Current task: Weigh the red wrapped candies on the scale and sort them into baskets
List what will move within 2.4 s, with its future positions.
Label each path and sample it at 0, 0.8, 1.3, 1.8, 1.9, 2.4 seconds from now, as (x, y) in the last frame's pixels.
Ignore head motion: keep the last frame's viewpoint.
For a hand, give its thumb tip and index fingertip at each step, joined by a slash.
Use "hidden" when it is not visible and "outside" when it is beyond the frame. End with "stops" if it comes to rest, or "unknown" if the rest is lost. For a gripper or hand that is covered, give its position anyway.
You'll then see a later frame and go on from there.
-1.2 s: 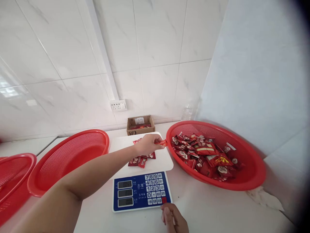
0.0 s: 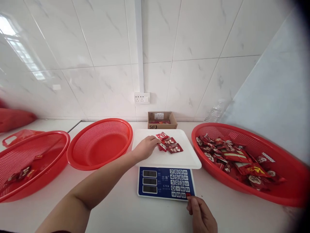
red and white candy: (162, 137) (163, 136) (164, 137) (124, 127) (116, 140) (116, 140)
left hand: (156, 144)/(161, 143) (120, 168)/(126, 166) (125, 181)/(129, 180) (125, 178)/(129, 179) (123, 175)/(127, 177) (124, 175)/(127, 177)
right hand: (193, 198)/(187, 201) (154, 147)/(155, 136) (155, 135)/(156, 134) (113, 125)/(116, 122) (114, 129)/(117, 122) (175, 151)/(168, 146)

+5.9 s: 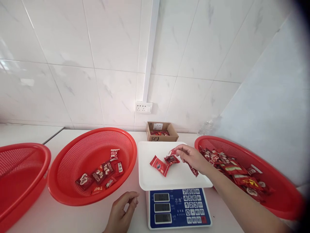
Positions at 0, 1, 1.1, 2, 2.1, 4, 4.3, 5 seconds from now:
bright red snack packet: (159, 165) (159, 165) (159, 165) (162, 166) (166, 167) (164, 163) stops
red and black candy: (171, 159) (183, 169) (183, 166) stops
right hand: (176, 150)/(174, 152) (186, 162)/(179, 165) (182, 160)/(175, 160) (167, 172)/(159, 167) (170, 169)/(163, 167) (224, 177)/(223, 174) (228, 175)/(221, 173) (204, 156)/(203, 163)

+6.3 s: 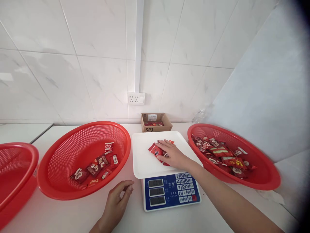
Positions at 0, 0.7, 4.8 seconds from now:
red plastic basket: (85, 159) (85, 159) (103, 142)
left hand: (132, 186)/(134, 186) (131, 186)/(134, 184) (76, 152)/(81, 148)
right hand: (156, 156)/(154, 143) (210, 181)/(206, 179) (205, 180)/(201, 179)

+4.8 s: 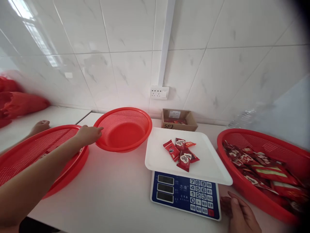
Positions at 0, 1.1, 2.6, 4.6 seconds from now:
red plastic basket: (123, 129) (116, 128) stops
dark red snack packet: (185, 161) (189, 148) hidden hidden
red candy with gold label: hidden hidden (216, 130) (202, 118)
left hand: (103, 133)/(107, 131) (191, 150)/(185, 147) (180, 137)/(179, 136) (137, 163)/(139, 159)
right hand: (231, 197)/(226, 194) (235, 198)/(226, 192) (234, 197)/(226, 193) (204, 120)/(201, 118)

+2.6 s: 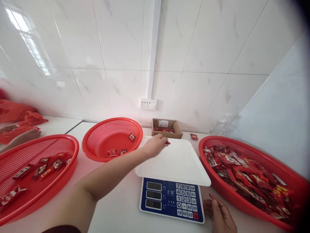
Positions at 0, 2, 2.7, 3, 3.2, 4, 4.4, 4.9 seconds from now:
red candy with gold label: (194, 137) (184, 127) (166, 156) stops
beige snack packet: hidden hidden hidden hidden hidden (208, 153) (174, 165) (174, 165)
small orange-red candy: hidden hidden hidden hidden hidden hidden (182, 146) (179, 151)
slim dark red candy: hidden hidden hidden hidden hidden (223, 146) (184, 142) (166, 150)
left hand: (167, 144)/(166, 143) (127, 170)/(129, 167) (122, 163)/(121, 160) (128, 169)/(128, 165) (128, 169)/(128, 165) (129, 170)/(129, 167) stops
right hand: (212, 197)/(208, 195) (187, 129)/(185, 127) (220, 173)/(219, 154) (238, 163)/(232, 158) (232, 174)/(230, 159) (213, 145)/(213, 144) (181, 145)/(178, 140) (180, 155)/(176, 149)

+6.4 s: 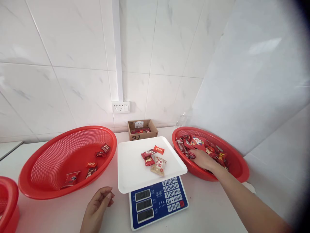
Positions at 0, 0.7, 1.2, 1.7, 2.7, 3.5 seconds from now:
long red candy with white lettering: (190, 155) (164, 160) (164, 160) (161, 158) (156, 153) (149, 157)
small dark red candy: hidden (171, 149) (164, 141) (155, 154) hidden hidden
right hand: (190, 158)/(189, 159) (166, 153)/(166, 153) (162, 141)/(161, 136) (155, 153)/(153, 155) (153, 155)/(153, 146) (155, 153)/(152, 147)

